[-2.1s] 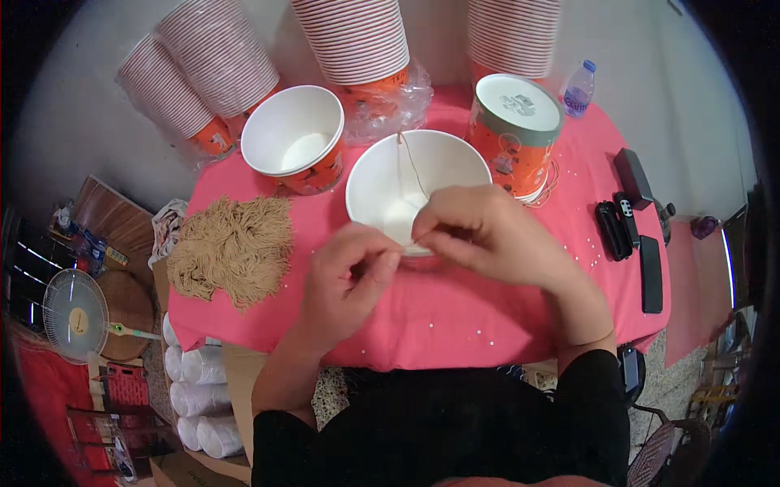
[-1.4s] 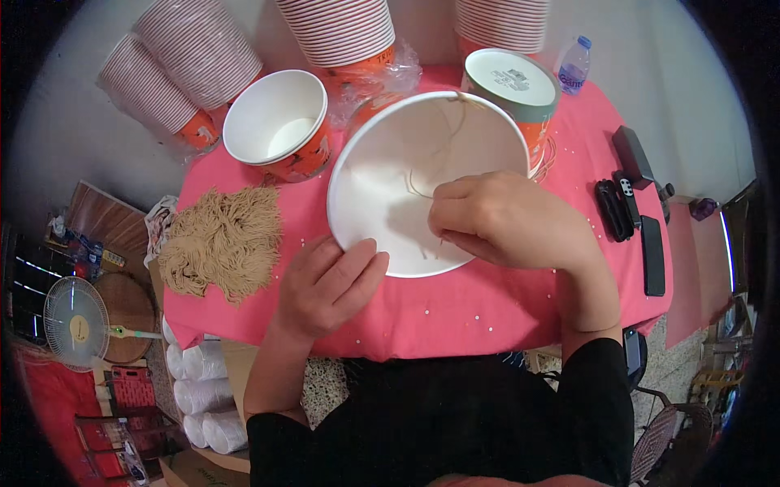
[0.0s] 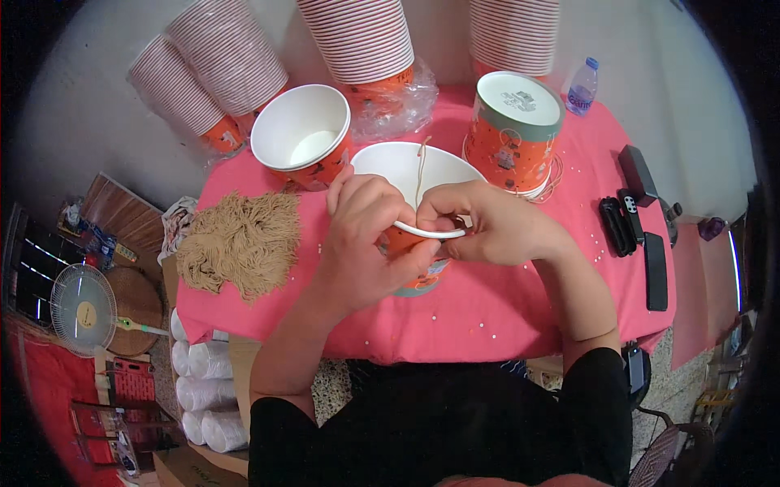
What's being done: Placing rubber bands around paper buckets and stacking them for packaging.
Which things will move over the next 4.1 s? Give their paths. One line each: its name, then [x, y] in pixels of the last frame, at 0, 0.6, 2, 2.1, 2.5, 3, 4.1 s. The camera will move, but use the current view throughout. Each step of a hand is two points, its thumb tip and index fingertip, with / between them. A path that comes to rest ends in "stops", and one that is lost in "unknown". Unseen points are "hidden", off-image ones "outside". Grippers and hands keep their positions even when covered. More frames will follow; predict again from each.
orange paper bucket: [417, 214] [434, 191] [414, 182] [414, 182] [414, 182] [414, 182] [416, 205]
tan string: [419, 180] [448, 163] [415, 176] [415, 176] [415, 174] [405, 177] [405, 190]
left hand: [422, 246]/[412, 228] [406, 272]/[413, 269] [412, 236]/[411, 229] [412, 241]/[412, 235] outside [300, 360]/[308, 371] [398, 294]/[408, 291]
right hand: [447, 257]/[432, 241] [459, 234]/[439, 227] [439, 227]/[432, 222] [440, 225]/[434, 221] [442, 208]/[442, 203] [450, 206]/[446, 198] [454, 275]/[461, 269]

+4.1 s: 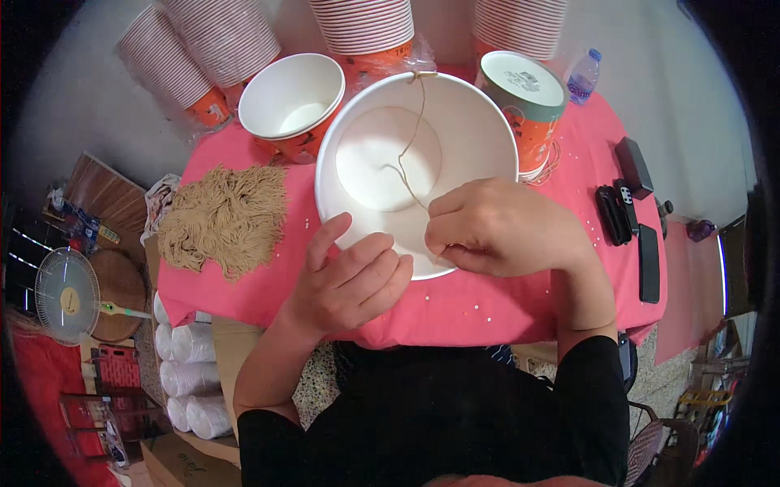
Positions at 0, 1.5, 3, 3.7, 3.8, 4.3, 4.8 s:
orange paper bucket: [417, 174] [434, 161] [429, 167] stops
tan string: [402, 161] [458, 148] [403, 171] [408, 193] [408, 194] [408, 203] [415, 200]
left hand: [390, 272]/[402, 268] [414, 221]/[401, 209] [390, 180]/[400, 181] [400, 200]/[408, 193] [399, 202]/[407, 194] [405, 208]/[397, 201] [408, 201]/[397, 194]
right hand: [452, 253]/[460, 246] [434, 214]/[429, 206] [427, 193]/[419, 179] [422, 199]/[428, 188] [420, 198]/[426, 187] [416, 200]/[422, 195] [410, 193]/[430, 209]

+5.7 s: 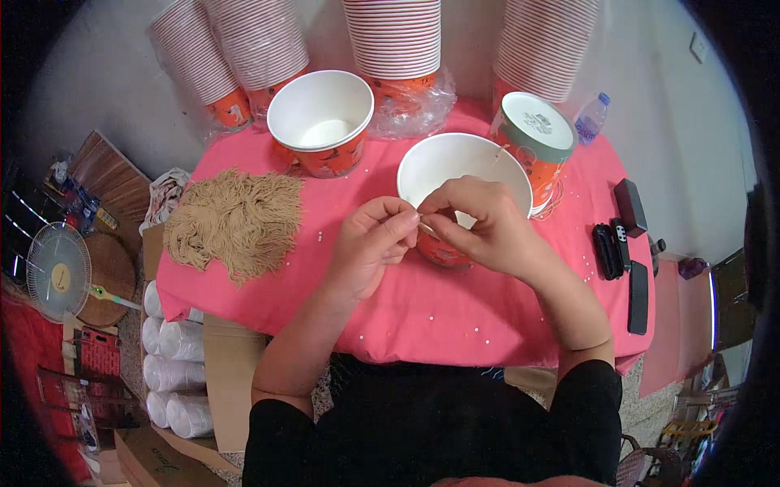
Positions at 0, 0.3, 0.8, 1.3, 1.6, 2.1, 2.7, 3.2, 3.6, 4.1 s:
orange paper bucket: [461, 195] [461, 195] [461, 195] [461, 195] [461, 195] [461, 195] [459, 210] [504, 227] [571, 97] [528, 142]
tan string: [422, 219] [423, 217] [432, 221] [442, 222] [445, 221] [455, 190] [509, 244] [532, 198] [546, 164] [546, 164]
left hand: [408, 214]/[413, 215] [409, 219]/[414, 215] [415, 218]/[413, 212] [415, 221]/[412, 206] [432, 230]/[431, 221] [413, 234]/[408, 230] [396, 234]/[401, 215] [385, 209]/[388, 184] [398, 234]/[401, 224] [399, 242]/[403, 233]
right hand: [431, 220]/[432, 212] [435, 219]/[435, 215] [450, 225]/[454, 224] [465, 227]/[465, 216] [465, 235]/[460, 221] [506, 167]/[502, 150] [546, 242]/[546, 233] [545, 255]/[551, 217] [639, 79]/[628, 87] [567, 100]/[566, 112]

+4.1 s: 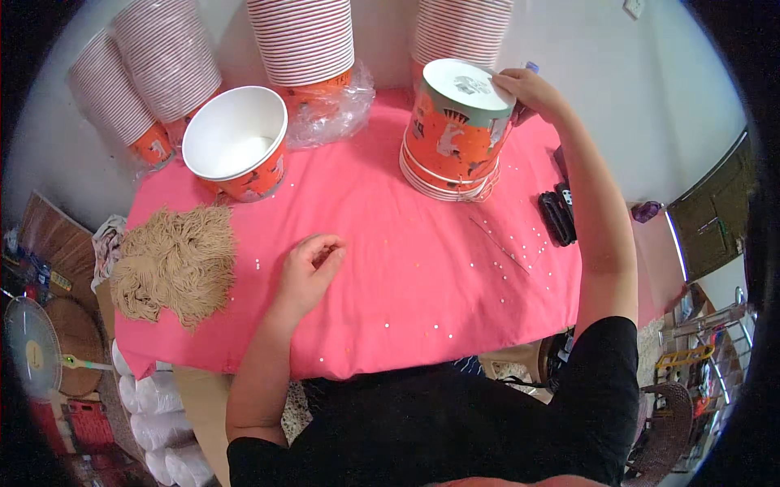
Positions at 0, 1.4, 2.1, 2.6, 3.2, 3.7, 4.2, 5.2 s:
orange paper bucket: [235, 134] [265, 128] [261, 113] [303, 125] [340, 207] [342, 206] [342, 207] [350, 185]
orange paper bucket: [251, 180] [249, 189] [261, 182] [201, 157] [235, 173] stops
tan string: hidden hidden hidden hidden hidden hidden [265, 302] [268, 262]
left hand: [339, 252]/[341, 243] [300, 177]/[212, 150] [308, 185]/[204, 149] [249, 163]/[170, 166] [222, 232]/[216, 222] [239, 250]/[238, 244] [356, 293]/[352, 292] [346, 222]/[332, 219]
right hand: [494, 74]/[493, 86] [291, 180]/[285, 173] [300, 130]/[295, 121] [391, 151]/[378, 137] [414, 248]/[395, 233] [415, 238]/[398, 228] [404, 252]/[382, 242] [374, 226]/[367, 218]

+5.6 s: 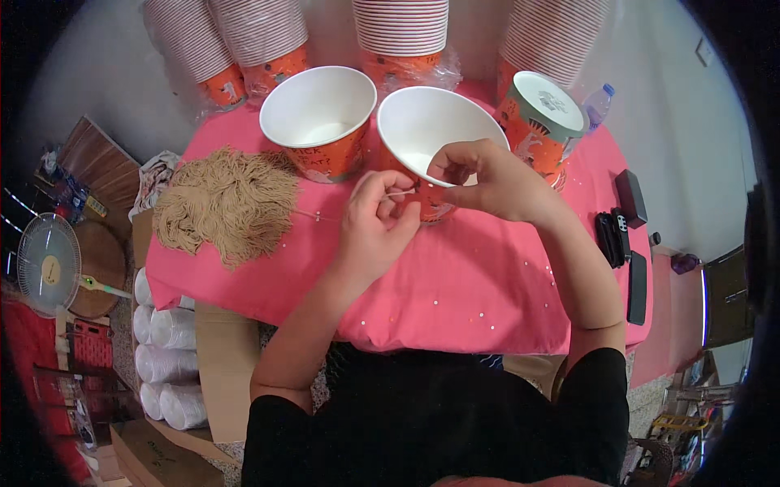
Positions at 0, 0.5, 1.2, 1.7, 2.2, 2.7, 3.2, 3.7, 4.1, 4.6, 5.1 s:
orange paper bucket: [436, 150] [431, 163] [432, 167] [437, 166] [437, 166] [437, 166] [448, 177] [470, 189] stops
tan string: [329, 218] [331, 220] [333, 225] [335, 223] [462, 186] [493, 222] [452, 238] [451, 218] [442, 210] [436, 209] [432, 202]
left hand: [411, 202]/[404, 189] [411, 217]/[406, 208] [418, 219]/[407, 220] [427, 223]/[410, 214] [356, 232]/[360, 220] [358, 265]/[376, 252] [406, 229]/[401, 222] [412, 200]/[412, 200] [396, 189]/[402, 190] [419, 209]/[423, 204] [407, 203]/[415, 205]
right hand: [442, 200]/[437, 188] [464, 211]/[453, 191] [442, 203]/[435, 196] [428, 208]/[430, 207] [582, 140]/[586, 130] [633, 177]/[638, 176] [509, 225]/[506, 205] [492, 197]/[492, 195] [476, 213]/[478, 211] [458, 176]/[457, 169] [457, 214]/[459, 201]

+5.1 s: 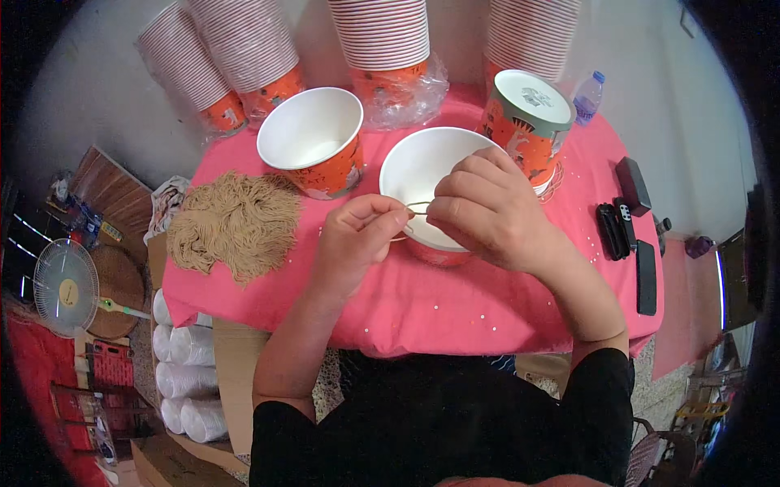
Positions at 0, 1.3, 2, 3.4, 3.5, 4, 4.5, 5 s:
tan string: [418, 211] [417, 233] [410, 230] [411, 223] [421, 227] [422, 228] [428, 219] [439, 163]
left hand: [396, 214]/[404, 215] [410, 240]/[404, 233] [397, 231]/[395, 227] [406, 229]/[402, 218] [402, 228]/[400, 216] [388, 237]/[389, 225] [415, 229]/[411, 218] [402, 231]/[397, 222]
right hand: [443, 220]/[441, 208] [414, 229]/[428, 218] [418, 240]/[421, 227] [432, 227]/[434, 221] [436, 229]/[438, 221] [462, 228]/[459, 223] [451, 231]/[453, 214] [483, 110]/[481, 99]

